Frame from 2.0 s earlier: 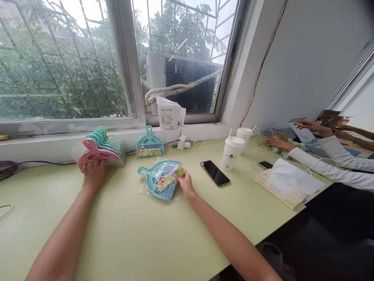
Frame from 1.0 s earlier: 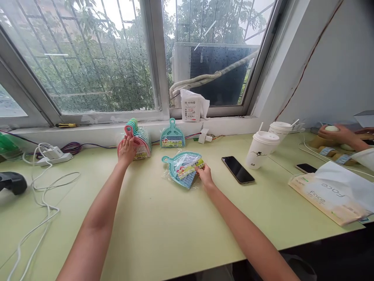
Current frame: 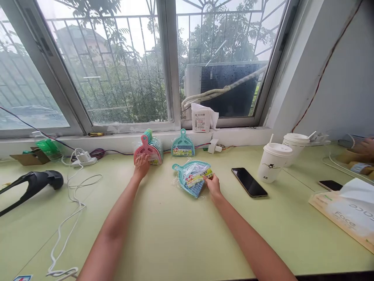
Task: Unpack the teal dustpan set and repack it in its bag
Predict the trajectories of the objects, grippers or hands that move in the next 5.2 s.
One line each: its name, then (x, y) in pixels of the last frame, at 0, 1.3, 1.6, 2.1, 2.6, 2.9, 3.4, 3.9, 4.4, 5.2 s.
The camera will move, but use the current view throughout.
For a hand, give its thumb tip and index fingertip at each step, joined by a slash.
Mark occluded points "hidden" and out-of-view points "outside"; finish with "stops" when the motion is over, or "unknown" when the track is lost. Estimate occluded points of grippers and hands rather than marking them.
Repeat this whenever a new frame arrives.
teal dustpan: (192, 176) (175, 180) (175, 180) (177, 178) (178, 174) (181, 178) (184, 178) (192, 169) (178, 181) (183, 185)
teal hand brush with blue bristles: (195, 177) (177, 182) (177, 181) (178, 180) (180, 176) (183, 180) (187, 178) (193, 172) (180, 183) (186, 186)
colorful label card: (199, 177) (253, 190) (257, 194) (261, 196) stops
clear plastic bag: (190, 178) (176, 184) (175, 185) (176, 183) (176, 177) (176, 180) (145, 170) (115, 197) stops
left hand: (149, 162)/(151, 156) (165, 179)/(161, 175) (164, 179)/(162, 175) (166, 178)/(162, 174) (168, 181)/(162, 172) (168, 183)/(168, 177) (134, 180)/(135, 180) (118, 177)/(113, 173) (170, 180)/(170, 176) (176, 189)/(179, 176)
right hand: (203, 176)/(206, 175) (250, 181)/(237, 173) (258, 184)/(242, 174) (224, 166)/(216, 170) (195, 174)/(195, 175) (190, 181)/(195, 178) (196, 178)/(199, 173) (200, 175)/(205, 172) (191, 176)/(192, 169) (185, 182)/(187, 181)

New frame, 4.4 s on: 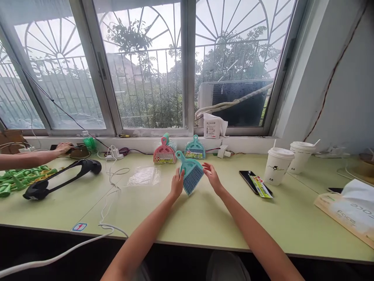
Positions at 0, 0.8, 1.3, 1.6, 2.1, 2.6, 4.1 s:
teal dustpan: (191, 173) (195, 175) (191, 178) (175, 174) (202, 197) (191, 185) (204, 184)
teal hand brush with blue bristles: (192, 175) (197, 175) (193, 178) (217, 182) (227, 191) (222, 184) (204, 188)
left hand: (185, 171)/(185, 169) (190, 177)/(192, 167) (178, 172)/(182, 163) (164, 170)/(166, 166) (184, 177)/(183, 181) (178, 182)/(176, 186) (198, 180)/(197, 176)
right hand: (201, 169)/(202, 164) (197, 173)/(198, 172) (196, 171)/(197, 173) (214, 171)/(216, 173) (220, 184)/(225, 182) (220, 175)/(222, 175) (204, 172)/(203, 173)

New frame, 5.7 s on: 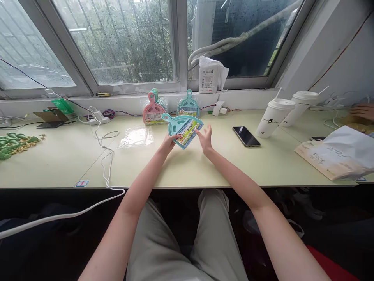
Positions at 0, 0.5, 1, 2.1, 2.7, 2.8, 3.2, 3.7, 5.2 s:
teal dustpan: (185, 129) (188, 130) (186, 138) (187, 131) (189, 126) (190, 125) (190, 124) (189, 128) (183, 132)
teal hand brush with blue bristles: (185, 129) (189, 130) (187, 138) (188, 131) (190, 126) (191, 124) (191, 124) (190, 128) (185, 132)
clear plastic bag: (136, 137) (136, 137) (147, 139) (164, 120) (180, 117) (181, 115) (182, 115) (180, 121) (176, 128)
left hand: (182, 136)/(180, 129) (174, 130)/(175, 127) (159, 137)/(161, 132) (169, 125)/(167, 123) (183, 133)/(187, 131) (184, 132)/(188, 130) (187, 134)/(180, 126) (182, 133)/(181, 132) (185, 136)/(189, 129)
right hand: (195, 130)/(198, 124) (196, 132)/(196, 130) (193, 136)/(193, 134) (194, 132)/(194, 131) (195, 129)/(196, 128) (195, 128)/(197, 128) (196, 129)/(198, 128) (193, 131)/(196, 129) (189, 133)/(192, 130)

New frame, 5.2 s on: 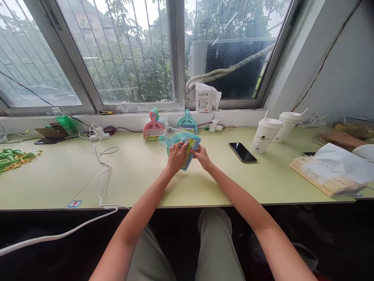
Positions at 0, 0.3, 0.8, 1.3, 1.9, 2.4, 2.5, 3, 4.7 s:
teal dustpan: (182, 148) (180, 152) (186, 145) (193, 136) (191, 139) (188, 140) (183, 141) (182, 145) (188, 140)
teal hand brush with blue bristles: (185, 148) (183, 152) (187, 145) (194, 137) (192, 139) (188, 141) (184, 141) (183, 146) (188, 140)
colorful label card: (189, 148) (187, 154) (190, 149) (197, 143) (194, 145) (190, 146) (186, 146) (184, 150) (189, 145)
clear plastic bag: (176, 144) (178, 150) (184, 143) (192, 138) (190, 140) (188, 143) (183, 143) (182, 147) (188, 142)
left hand: (184, 152)/(188, 145) (185, 151)/(188, 145) (177, 144)/(163, 137) (187, 147)/(190, 145) (187, 149)/(188, 144) (183, 152)/(183, 145) (178, 150)/(181, 146) (176, 153)/(179, 150) unknown
right hand: (189, 150)/(191, 146) (185, 153)/(188, 149) (191, 147)/(193, 145) (199, 143)/(202, 141) (197, 144)/(201, 141) (197, 145)/(197, 145) (200, 146)/(198, 146) (197, 147)/(195, 149) (199, 145)/(206, 137)

